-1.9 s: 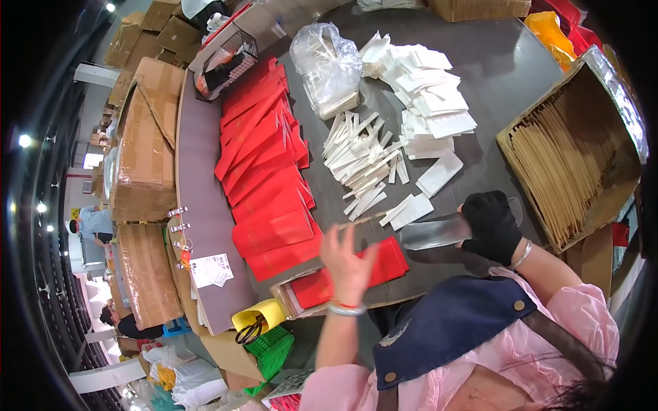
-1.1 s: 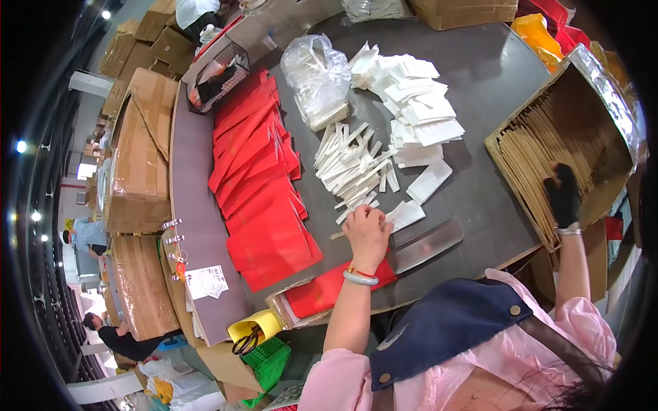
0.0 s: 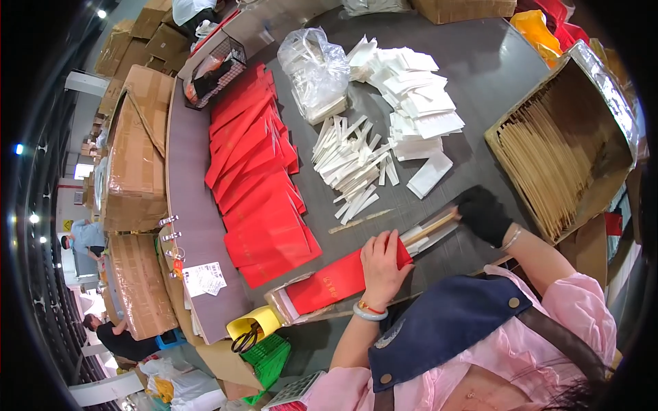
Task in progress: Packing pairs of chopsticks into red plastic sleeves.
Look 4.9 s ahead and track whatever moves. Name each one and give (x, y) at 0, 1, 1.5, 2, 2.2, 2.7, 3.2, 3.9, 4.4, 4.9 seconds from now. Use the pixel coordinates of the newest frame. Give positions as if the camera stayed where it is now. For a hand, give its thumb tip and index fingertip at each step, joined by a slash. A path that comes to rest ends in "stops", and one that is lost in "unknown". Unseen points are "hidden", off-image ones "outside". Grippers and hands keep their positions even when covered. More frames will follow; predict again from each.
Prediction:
curved metal guide scoop: (416, 245) (457, 214) (410, 242) (438, 225) (438, 225) (438, 225) (438, 225) (438, 225) (438, 225) (450, 192)
red plastic sleeve: (344, 275) (274, 232) hidden hidden hidden hidden hidden hidden hidden hidden
red plastic sleeve: hidden (338, 276) (335, 277) (342, 275) (342, 275) (342, 275) (342, 275) (337, 279) (343, 276) (283, 241)
pair of wooden chopsticks: hidden hidden hidden hidden hidden hidden (507, 160) (434, 234) hidden hidden
folded white napkin: (430, 175) (430, 175) (430, 175) (430, 175) (430, 175) (430, 175) (416, 184) (424, 234) hidden hidden
white toothpick packet: hidden (363, 206) (363, 206) (371, 202) (364, 199) (401, 185) (414, 186) hidden hidden hidden
left hand: (409, 265)/(398, 233) (397, 254)/(362, 234) (391, 251)/(356, 230) (368, 208)/(365, 206) (365, 207)/(359, 205) (403, 193)/(396, 188) (404, 200)/(401, 185) (397, 263)/(383, 238) (412, 257)/(403, 226) (330, 237)/(330, 224)
right hand: (448, 225)/(447, 219) (459, 235)/(460, 202) (412, 268)/(404, 237) (569, 179)/(573, 170) (568, 183)/(569, 174) (573, 185)/(577, 173) (532, 194)/(529, 189) (476, 219)/(467, 213) (421, 256)/(416, 239) (463, 219)/(466, 180)

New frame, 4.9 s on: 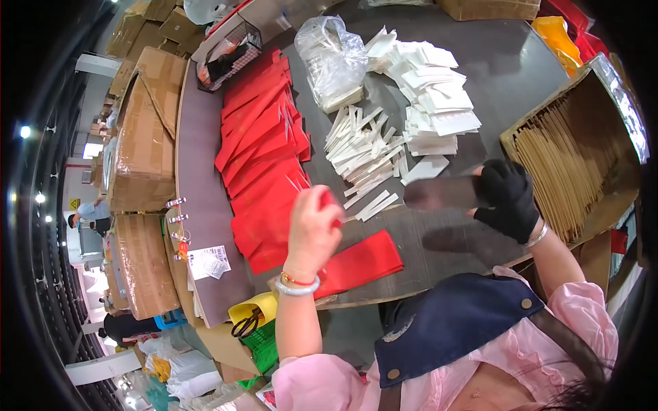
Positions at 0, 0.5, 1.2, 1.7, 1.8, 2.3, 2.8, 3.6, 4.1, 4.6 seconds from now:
curved metal guide scoop: (463, 192) (451, 231) (421, 241) (421, 241) (421, 241) (421, 241) (421, 241) (436, 232) (455, 225) (414, 246)
red plastic sleeve: (290, 228) (273, 229) hidden hidden hidden hidden hidden hidden hidden hidden
red plastic sleeve: (347, 265) (339, 272) (338, 272) (338, 272) (338, 272) (338, 272) (335, 264) (350, 266) (272, 218) hidden
pair of wooden chopsticks: hidden hidden hidden hidden (594, 153) (486, 181) (429, 215) hidden hidden hidden
folded white napkin: (426, 170) (426, 170) (426, 170) (428, 175) (432, 174) (430, 182) (430, 229) hidden hidden hidden
white toothpick packet: (372, 203) (372, 203) (378, 202) (424, 179) (428, 178) hidden hidden hidden hidden hidden
left hand: (337, 227)/(339, 214) (396, 251)/(355, 232) (377, 213)/(374, 211) (416, 192)/(408, 178) (416, 192)/(407, 176) (417, 194)/(411, 184) (409, 245)/(399, 225) (412, 256)/(417, 243) (397, 250)/(357, 230) (384, 233)/(362, 217)
right hand: (473, 220)/(479, 181) (454, 249)/(451, 216) (574, 188)/(578, 181) (582, 190)/(587, 181) (585, 188)/(586, 179) (494, 203)/(491, 203) (477, 213)/(472, 206) (442, 249)/(438, 216) (457, 241)/(457, 207) (428, 255)/(424, 220)

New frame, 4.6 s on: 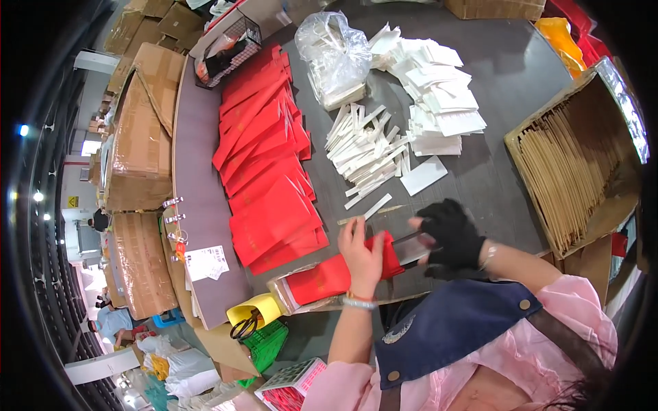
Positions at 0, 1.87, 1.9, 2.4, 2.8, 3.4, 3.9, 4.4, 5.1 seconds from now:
curved metal guide scoop: (413, 248) (434, 230) (435, 231) (465, 216) (443, 239) (433, 241) stops
red plastic sleeve: (339, 273) (348, 267) (350, 267) (270, 226) hidden hidden hidden hidden hidden
stack of white napkins: hidden hidden hidden (446, 109) (446, 109) (441, 113) (431, 169) (433, 163) (433, 163)
folded white napkin: hidden hidden hidden hidden hidden hidden hidden (442, 201) (446, 224)
white toothpick packet: hidden hidden hidden hidden hidden (367, 197) (360, 210) (433, 202) hidden
left hand: (383, 235)/(360, 219) (415, 254)/(414, 226) (413, 255)/(417, 229) (384, 245)/(350, 223) (402, 250)/(360, 228) (359, 205)/(355, 203) (351, 220)/(350, 215) (426, 217)/(423, 212) (431, 237)/(424, 230)
right hand: (428, 257)/(424, 222) (433, 249)/(427, 224) (437, 248)/(430, 220) (461, 236)/(464, 202) (433, 263)/(429, 231) (457, 138)/(453, 120) (447, 205)/(442, 196) (507, 177)/(511, 161) (585, 187)/(588, 178)

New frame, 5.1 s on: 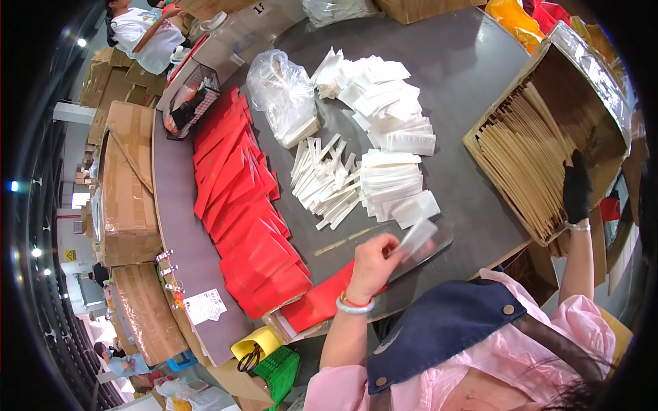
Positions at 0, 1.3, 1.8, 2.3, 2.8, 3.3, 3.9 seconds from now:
curved metal guide scoop: (413, 257) (436, 226) (437, 242) (398, 267) (409, 261) stops
red plastic sleeve: (329, 297) (280, 278) (265, 283) hidden hidden hidden hidden
red plastic sleeve: hidden (339, 292) (331, 299) stops
folded white napkin: (415, 209) (415, 209) (415, 209) (415, 209) (415, 209) (414, 215) (414, 250)
white toothpick packet: hidden hidden hidden (345, 211) (346, 228) (349, 233) (349, 233)
left hand: (403, 254)/(396, 248) (323, 274)/(327, 263) (390, 267)/(344, 252) (373, 253)/(342, 236) (337, 238)/(334, 234) (399, 225)/(392, 220) (394, 276)/(381, 254)
right hand: (561, 165)/(563, 153) (438, 251)/(437, 216) (437, 261)/(436, 230) (408, 282)/(398, 251) (553, 169)/(557, 160) (556, 163)/(560, 154) (456, 238)/(447, 230)

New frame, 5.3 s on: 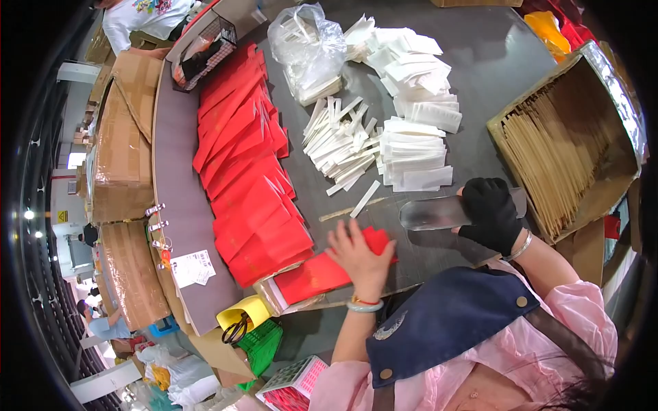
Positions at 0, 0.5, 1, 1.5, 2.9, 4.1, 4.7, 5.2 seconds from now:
curved metal guide scoop: (460, 212) (438, 229) (415, 236) (415, 236) (415, 236) (453, 203) (407, 241) (408, 232)
red plastic sleeve: (329, 270) (323, 273) (325, 271) (325, 271) (324, 272) (254, 225) hidden hidden
folded white napkin: (428, 178) (428, 178) (428, 178) (426, 182) (418, 232) hidden hidden hidden
white toothpick packet: (365, 198) (365, 198) (359, 200) (423, 180) hidden hidden hidden hidden
left hand: (393, 244)/(353, 220) (384, 248)/(339, 230) (357, 211)/(350, 208) (407, 189)/(405, 182) (394, 247)/(388, 238) (345, 234)/(323, 213) (384, 243)/(348, 222) (347, 207)/(343, 206)
right hand: (459, 229)/(463, 195) (437, 249)/(432, 215) (509, 185)/(514, 166) (565, 176)/(569, 169) (476, 211)/(469, 203) (456, 224)/(459, 188) (408, 260)/(402, 229) (548, 176)/(555, 159)

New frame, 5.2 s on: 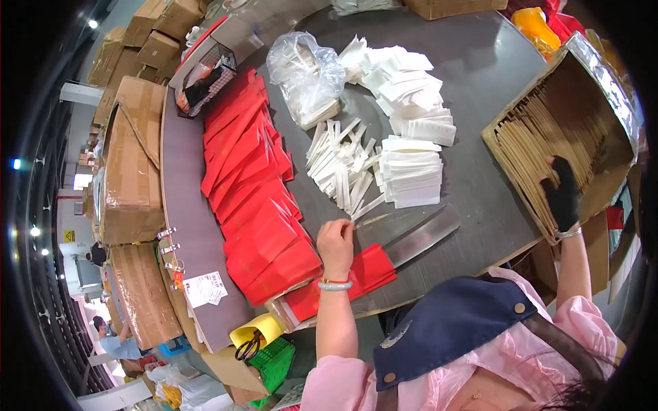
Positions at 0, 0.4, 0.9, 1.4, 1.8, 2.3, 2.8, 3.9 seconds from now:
curved metal guide scoop: (409, 245) (409, 245) (409, 245) (409, 245) (409, 245) (428, 242) (448, 229) (414, 242)
red plastic sleeve: (341, 282) (341, 282) (341, 282) (333, 287) (341, 282) (342, 282) (270, 253) hidden
pair of wooden chopsticks: hidden hidden (507, 167) (413, 242) hidden hidden hidden hidden
folded white napkin: (416, 198) (414, 198) (420, 239) (408, 237) hidden hidden hidden hidden
white toothpick packet: (368, 208) (365, 209) (365, 209) (365, 209) (365, 209) (365, 209) (365, 209) (396, 207)
left hand: (352, 224)/(348, 223) (399, 208)/(396, 200) (406, 253)/(405, 240) (400, 269)/(385, 240) (408, 257)/(398, 228) (397, 269)/(403, 253) (390, 256)/(348, 241) (385, 215)/(381, 215)
right hand: (545, 177)/(550, 159) (559, 172)/(561, 166) (538, 186)/(535, 172) (446, 231)/(440, 224) (417, 249)/(407, 232) (436, 255)/(426, 224) (446, 248)/(442, 215) (563, 172)/(568, 165)

